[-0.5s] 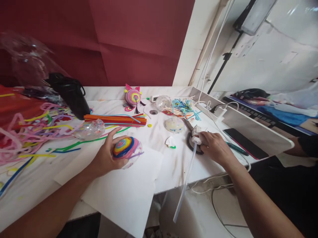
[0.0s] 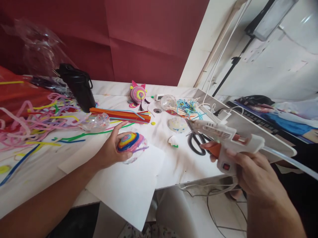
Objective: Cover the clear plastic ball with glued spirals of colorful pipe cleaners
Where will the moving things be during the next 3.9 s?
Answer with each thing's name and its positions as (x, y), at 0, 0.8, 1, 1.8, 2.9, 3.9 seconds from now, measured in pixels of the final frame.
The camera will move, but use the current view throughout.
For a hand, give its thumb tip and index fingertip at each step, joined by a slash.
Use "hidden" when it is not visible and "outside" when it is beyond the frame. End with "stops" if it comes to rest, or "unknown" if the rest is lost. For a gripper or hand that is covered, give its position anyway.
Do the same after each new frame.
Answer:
white hot glue gun: (194, 142) (178, 161) (177, 162) (175, 165) (179, 162) (180, 160)
left hand: (132, 153)/(126, 121) (133, 158)/(129, 124) (134, 158)/(129, 124) (133, 159)/(128, 123) stops

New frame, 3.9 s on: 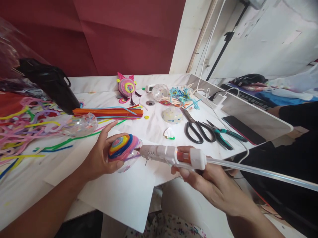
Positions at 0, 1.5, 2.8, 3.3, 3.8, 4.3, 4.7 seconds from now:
white hot glue gun: (175, 157) (174, 161) (198, 130) (193, 124) (199, 130) stops
right hand: (176, 167)/(174, 173) (178, 171)/(171, 172) (198, 143)/(194, 129) (197, 131)/(192, 123) (186, 138)/(181, 132) (137, 154)/(138, 158) (135, 148)/(139, 154)

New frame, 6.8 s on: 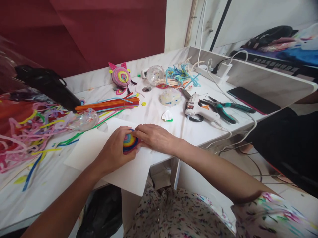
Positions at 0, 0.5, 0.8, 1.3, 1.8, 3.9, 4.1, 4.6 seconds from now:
plastic ball with rainbow pipe cleaner spiral: (130, 142) (130, 143) (129, 143) (124, 139) (122, 141) hidden (124, 140) (123, 138)
pink pipe cleaner: hidden hidden hidden hidden hidden hidden outside (19, 82)
tangle of mostly pink pipe cleaners: (35, 131) (35, 131) (35, 131) (35, 131) (35, 131) (35, 131) outside (10, 119)
left hand: (136, 148)/(134, 133) (133, 148)/(133, 133) (133, 148)/(130, 132) (128, 147)/(125, 131) (126, 149)/(125, 130) unknown

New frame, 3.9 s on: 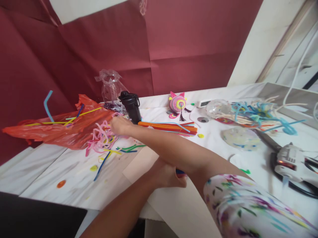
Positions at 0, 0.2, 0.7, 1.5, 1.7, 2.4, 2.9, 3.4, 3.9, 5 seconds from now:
plastic ball with rainbow pipe cleaner spiral: hidden (182, 168) (180, 165) (177, 162) stops
pink pipe cleaner: hidden (108, 103) (132, 101) (164, 108) (177, 101) (186, 125) (196, 127) (202, 135) (198, 138) (213, 93)
tangle of mostly pink pipe cleaners: (102, 137) (104, 124) (122, 125) (120, 125) (134, 124) (127, 129) stops

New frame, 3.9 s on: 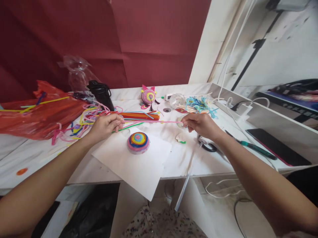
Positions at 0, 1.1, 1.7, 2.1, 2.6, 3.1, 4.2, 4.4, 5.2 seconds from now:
plastic ball with rainbow pipe cleaner spiral: (139, 142) (139, 142) (139, 142) (141, 140) (140, 138) (138, 136) (140, 138) (142, 136) (140, 133)
pink pipe cleaner: (151, 122) (157, 88) (192, 121) (208, 118) (204, 126) (194, 134) (157, 139) stops
left hand: (122, 122)/(122, 124) (135, 108)/(142, 109) (144, 113)/(149, 111) (148, 145)/(141, 130) (144, 144)/(141, 127) (142, 142)/(139, 118) (132, 138)/(137, 120) (132, 134)/(138, 121) (138, 141)/(141, 125)
right hand: (184, 123)/(183, 126) (157, 111)/(160, 100) (155, 114)/(154, 120) (167, 120)/(167, 127) (166, 127)/(167, 134) (157, 135)/(159, 139) (150, 129)/(151, 129) (152, 127)/(154, 126) (152, 128)/(155, 125)

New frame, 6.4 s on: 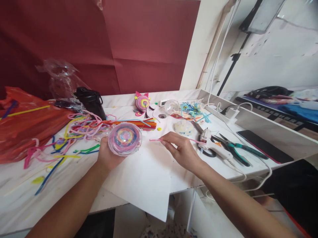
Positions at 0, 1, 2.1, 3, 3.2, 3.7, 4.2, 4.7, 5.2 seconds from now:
plastic ball with rainbow pipe cleaner spiral: (125, 139) (126, 137) (132, 144) (134, 146) stops
pink pipe cleaner: (184, 139) (180, 141) (178, 136) (162, 127) (163, 126) (160, 131) (162, 137) stops
left hand: (114, 131)/(129, 130) (119, 137)/(123, 124) (133, 151)/(123, 126) (135, 155)/(129, 128) (135, 155)/(129, 129) (135, 155)/(130, 128) (136, 153)/(129, 128) (135, 153)/(129, 128) (134, 151)/(128, 129)
right hand: (161, 141)/(157, 144) (163, 148)/(156, 151) (158, 150)/(157, 153) (160, 147)/(156, 151) (161, 147)/(156, 148) (167, 145)/(159, 146) (182, 157)/(173, 158) (218, 164)/(210, 165) (241, 158)/(237, 157)

